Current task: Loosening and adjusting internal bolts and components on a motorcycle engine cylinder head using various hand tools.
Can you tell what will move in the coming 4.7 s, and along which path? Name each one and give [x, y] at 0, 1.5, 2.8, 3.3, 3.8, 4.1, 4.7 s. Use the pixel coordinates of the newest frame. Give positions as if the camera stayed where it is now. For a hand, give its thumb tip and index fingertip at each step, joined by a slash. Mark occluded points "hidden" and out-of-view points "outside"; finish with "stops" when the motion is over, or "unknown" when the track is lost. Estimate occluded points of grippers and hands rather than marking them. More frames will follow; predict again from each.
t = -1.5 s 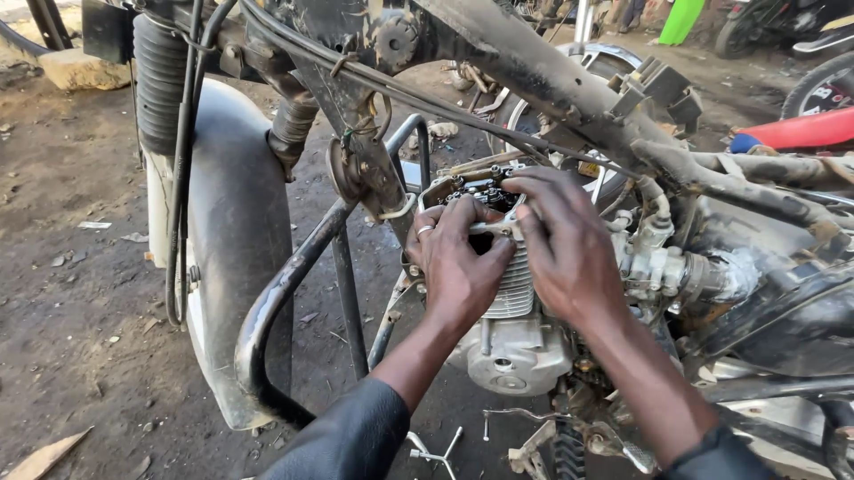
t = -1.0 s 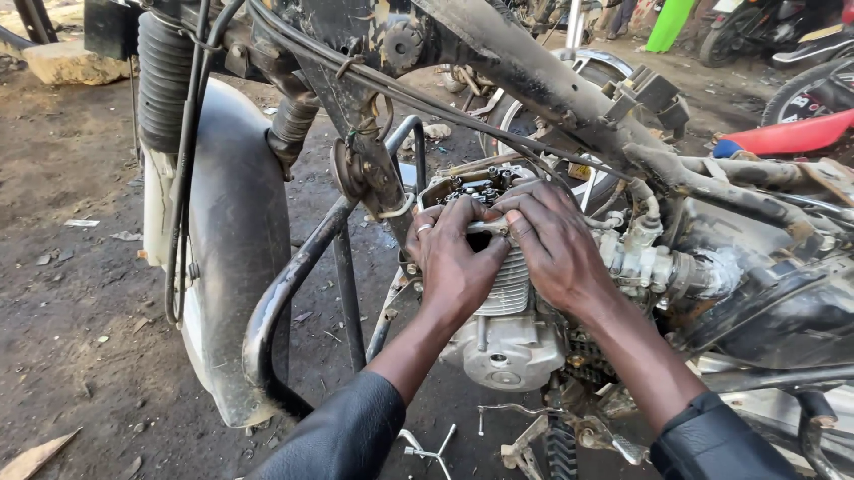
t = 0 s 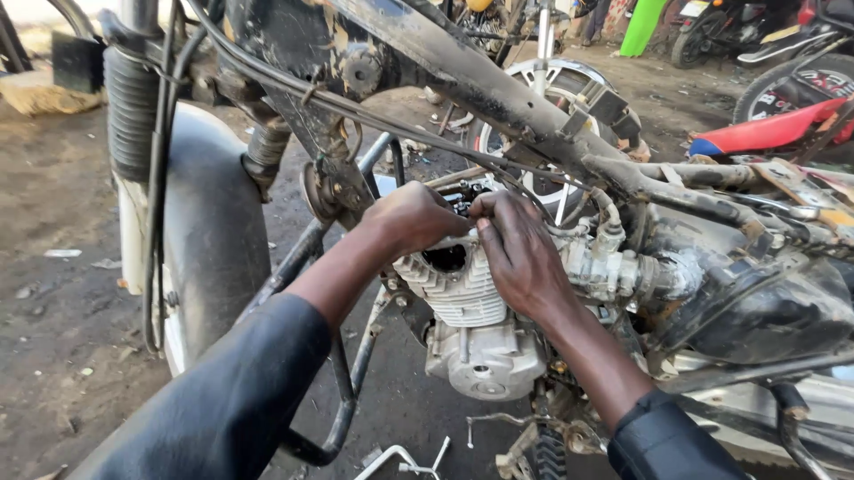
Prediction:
left hand: [462, 233]/[454, 231] [417, 240]/[410, 239] [358, 340]/[342, 337] [388, 240]/[392, 241] [388, 222]/[393, 216] [371, 202]/[360, 195] [459, 217]/[456, 221]
right hand: [486, 223]/[473, 221] [481, 226]/[469, 234] [482, 229]/[476, 234] [483, 218]/[480, 223] [502, 210]/[489, 211] [508, 223]/[492, 207] [657, 151]/[686, 152]

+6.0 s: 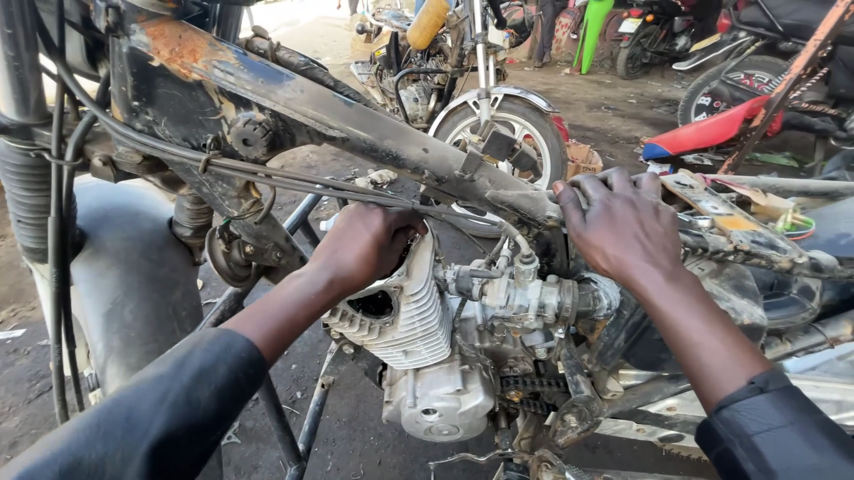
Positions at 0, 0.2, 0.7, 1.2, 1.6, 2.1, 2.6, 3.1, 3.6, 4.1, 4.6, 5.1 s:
left hand: [410, 233]/[417, 230] [408, 239]/[417, 237] [409, 243]/[417, 242] [357, 215]/[342, 239] [361, 452]/[436, 392] [353, 474]/[380, 413] [356, 397]/[369, 356] [387, 255]/[395, 241] [405, 228]/[401, 223] [409, 216]/[389, 230] [411, 216]/[402, 218] [422, 237]/[429, 229]
right hand: [560, 184]/[579, 190] [563, 180]/[578, 187] [560, 186]/[580, 179] [558, 187]/[579, 179] [442, 252]/[416, 236] [414, 233]/[426, 253] [483, 247]/[485, 245] [416, 303]/[433, 243] [430, 313]/[431, 243] [417, 318]/[424, 234] stops

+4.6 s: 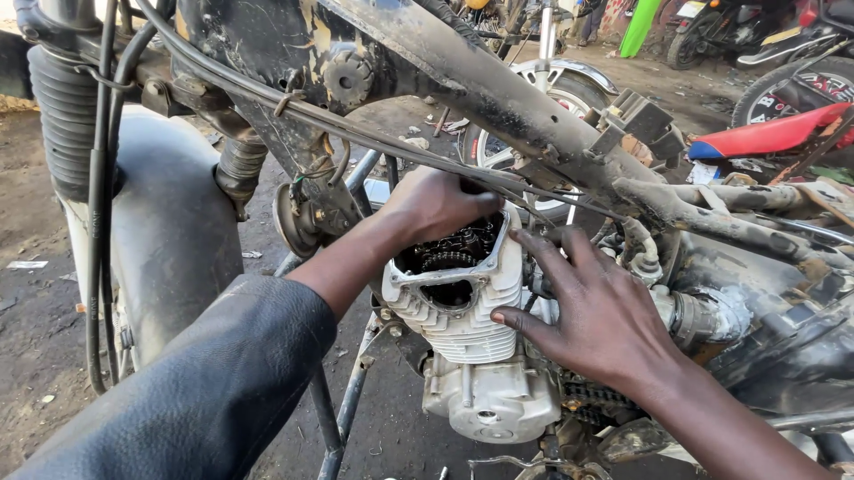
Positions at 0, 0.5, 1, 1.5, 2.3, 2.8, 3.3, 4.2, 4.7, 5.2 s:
left hand: [501, 198]/[480, 198] [508, 225]/[512, 215] [512, 231]/[516, 221] [510, 212]/[488, 220] [452, 188]/[450, 182] [392, 205]/[401, 178] [500, 199]/[450, 156] [486, 196]/[462, 167] [406, 184]/[414, 150] [344, 258]/[342, 263]
right hand: [499, 318]/[521, 227] [500, 316]/[518, 223] [607, 245]/[575, 219] [575, 251]/[556, 227] [557, 268]/[546, 243] [557, 274]/[546, 249] [550, 279]/[540, 253] [547, 278]/[537, 256] [553, 273]/[543, 261] [557, 280]/[547, 267]

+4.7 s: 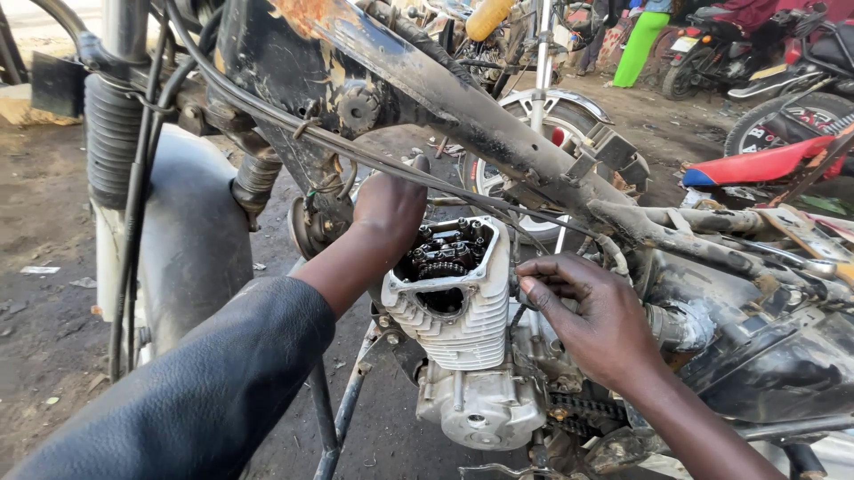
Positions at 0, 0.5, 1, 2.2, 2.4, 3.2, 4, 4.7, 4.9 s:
left hand: [404, 203]/[413, 173] [344, 268]/[342, 273] [397, 275]/[403, 268] [420, 223]/[411, 219] [414, 230]/[410, 221] [414, 221]/[411, 223] [422, 213]/[417, 210] [407, 221]/[401, 221] [413, 221]/[409, 219]
right hand: [530, 284]/[522, 274] [534, 291]/[527, 279] [473, 247]/[462, 242] [438, 225]/[442, 215] [438, 225]/[442, 214] [433, 225]/[431, 219] stops

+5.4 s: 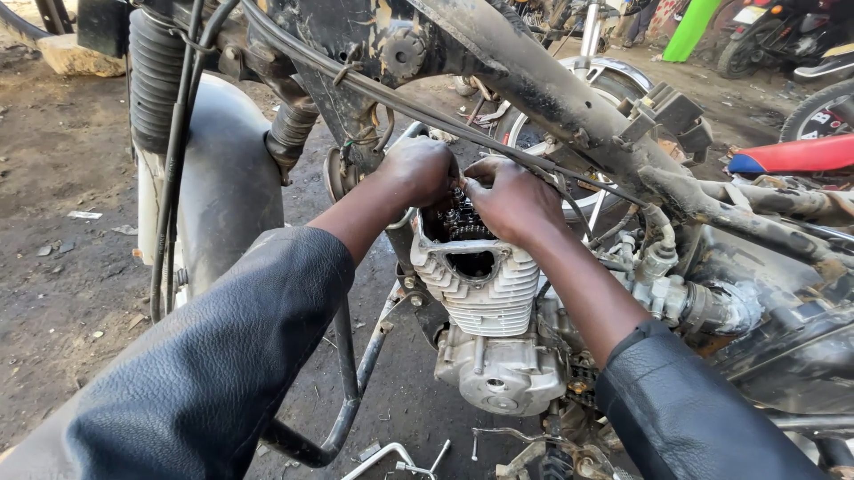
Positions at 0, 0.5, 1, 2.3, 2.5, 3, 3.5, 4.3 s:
left hand: [453, 187]/[446, 183] [437, 186]/[435, 185] [413, 213]/[410, 212] [441, 180]/[437, 193] [437, 179]/[434, 189] [433, 177]/[431, 187] [424, 184]/[422, 194] [404, 199]/[402, 213]

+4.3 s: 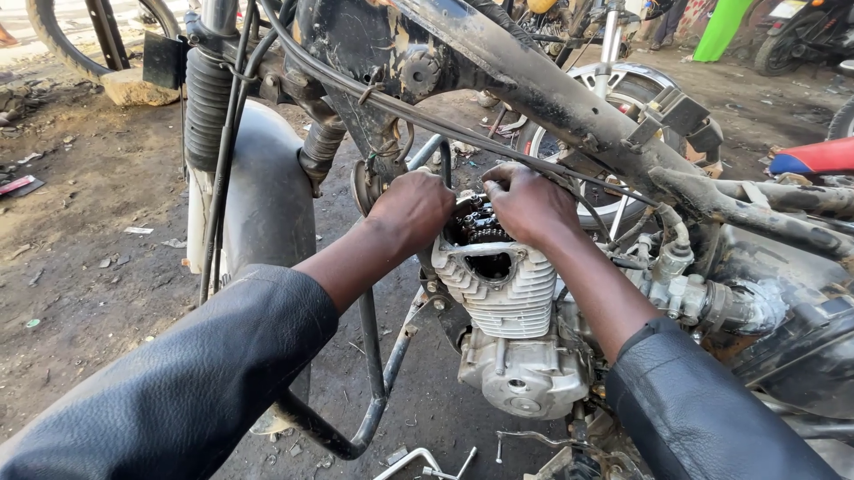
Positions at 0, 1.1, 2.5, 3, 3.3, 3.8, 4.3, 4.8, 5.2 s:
left hand: [425, 205]/[423, 218] [433, 199]/[433, 213] [346, 408]/[324, 401] [357, 404]/[337, 385] [363, 408]/[328, 402] [377, 414]/[334, 413] outside outside outside

